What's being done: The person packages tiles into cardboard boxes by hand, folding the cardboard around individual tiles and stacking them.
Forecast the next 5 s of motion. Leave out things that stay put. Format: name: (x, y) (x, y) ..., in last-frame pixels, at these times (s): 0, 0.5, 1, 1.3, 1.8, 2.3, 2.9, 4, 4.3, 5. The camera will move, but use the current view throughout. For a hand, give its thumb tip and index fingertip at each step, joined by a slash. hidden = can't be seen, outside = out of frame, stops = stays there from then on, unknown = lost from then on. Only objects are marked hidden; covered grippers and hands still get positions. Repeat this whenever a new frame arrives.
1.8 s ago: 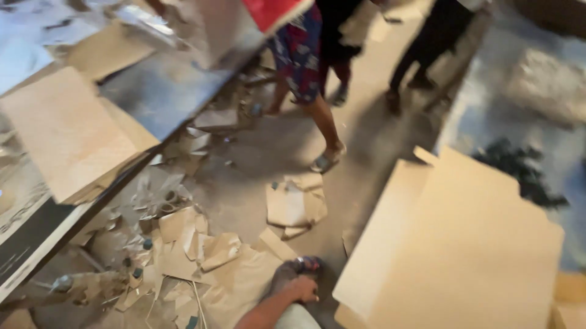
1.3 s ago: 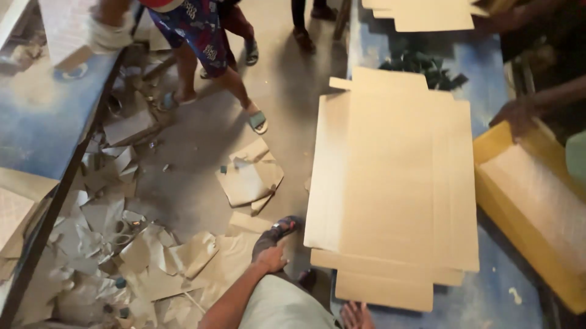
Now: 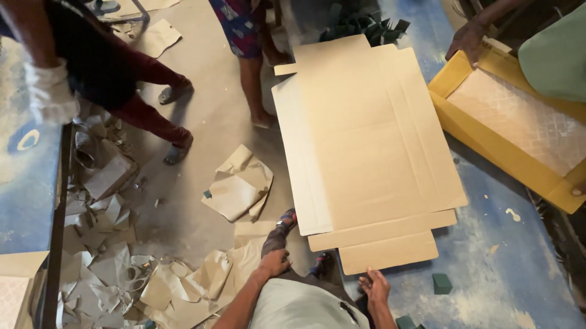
left hand: (291, 262)/(288, 254) (292, 263)/(289, 254) (284, 263)/(283, 254) (289, 263)/(288, 255) (311, 284)/(307, 278) (319, 298)/(314, 289) (358, 326)/(358, 315) outside outside outside
right hand: (370, 268)/(367, 268) (369, 269)/(367, 269) (358, 280)/(353, 279) (350, 298)/(347, 294) outside outside outside outside outside outside

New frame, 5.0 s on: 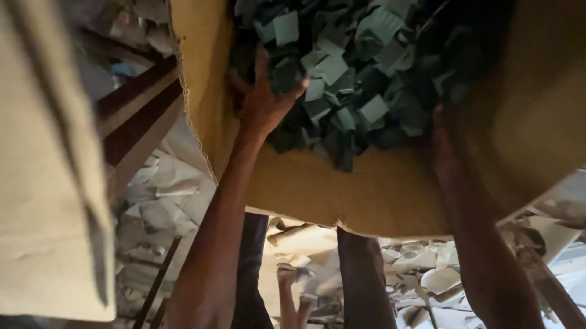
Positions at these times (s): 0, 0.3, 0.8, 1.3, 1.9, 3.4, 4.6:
handful of green plastic corner protectors: (353, 110) (347, 116) (348, 138) (387, 155) hidden hidden hidden
left hand: (299, 82)/(251, 44) (310, 90)/(290, 68) (344, 121)/(307, 91) (379, 146)/(330, 111) outside outside (352, 108)/(319, 90)
right hand: (438, 109)/(425, 110) (400, 123)/(389, 112) (383, 119)/(374, 113) (420, 128)/(407, 114) outside (400, 230)/(393, 208) (388, 143)/(378, 123)

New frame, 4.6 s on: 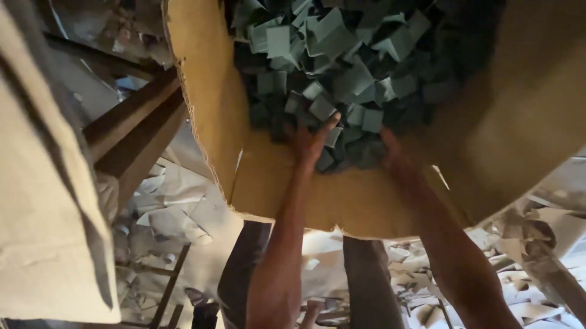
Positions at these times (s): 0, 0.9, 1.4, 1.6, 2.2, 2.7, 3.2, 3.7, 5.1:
handful of green plastic corner protectors: (353, 133) (416, 299) hidden outside outside outside outside hidden hidden
left hand: (338, 121)/(307, 103) (390, 248)/(334, 193) unknown
right hand: (376, 152)/(367, 131) (446, 313)/(430, 242) unknown

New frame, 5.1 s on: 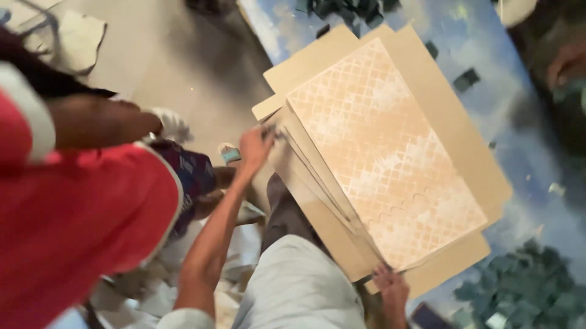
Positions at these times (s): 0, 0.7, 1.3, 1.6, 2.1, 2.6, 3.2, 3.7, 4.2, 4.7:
green plastic corner protector: (273, 132) (286, 96) (287, 93) (285, 96) (286, 98) (283, 95) (279, 92) (275, 96) (283, 102) hidden
left hand: (279, 137)/(278, 132) (288, 98)/(280, 102) (298, 92)/(282, 105) (296, 94)/(280, 106) (295, 96)/(281, 105) (295, 94)/(279, 98) (289, 91)/(274, 93) (273, 97)/(267, 85) (280, 102)/(267, 93) (283, 97)/(283, 86)

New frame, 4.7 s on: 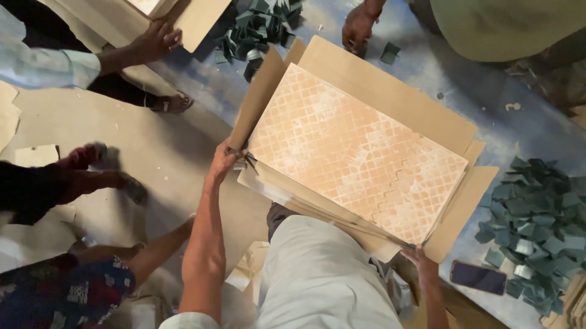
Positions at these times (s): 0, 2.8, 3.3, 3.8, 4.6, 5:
cardboard box blank with yellow outer side: (359, 155) (345, 154) (335, 154) (338, 166) (357, 155) (360, 151)
right hand: (418, 245)/(415, 245) (399, 244)/(401, 239) (391, 238)/(395, 232) (392, 243)/(394, 240) (401, 238)/(413, 223) (415, 234)/(416, 235)

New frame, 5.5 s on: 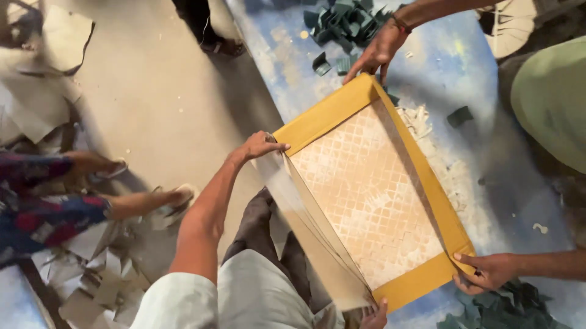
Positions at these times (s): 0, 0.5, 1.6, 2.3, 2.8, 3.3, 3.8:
cardboard box blank with yellow outer side: (364, 194) (363, 205) (388, 186) (543, 162) stops
stack of tiles with beige lattice backs: (366, 194) (364, 206) (391, 188) (544, 162) stops
flat cardboard box blank: outside outside outside outside outside outside (373, 203)
left hand: (287, 146)/(278, 151) (279, 146)/(270, 139) (340, 215)/(351, 198) (379, 315)/(379, 302) outside outside (301, 223)/(302, 221)
right hand: (387, 299)/(381, 294) (438, 253)/(431, 264) outside outside outside outside (349, 318)/(349, 303)

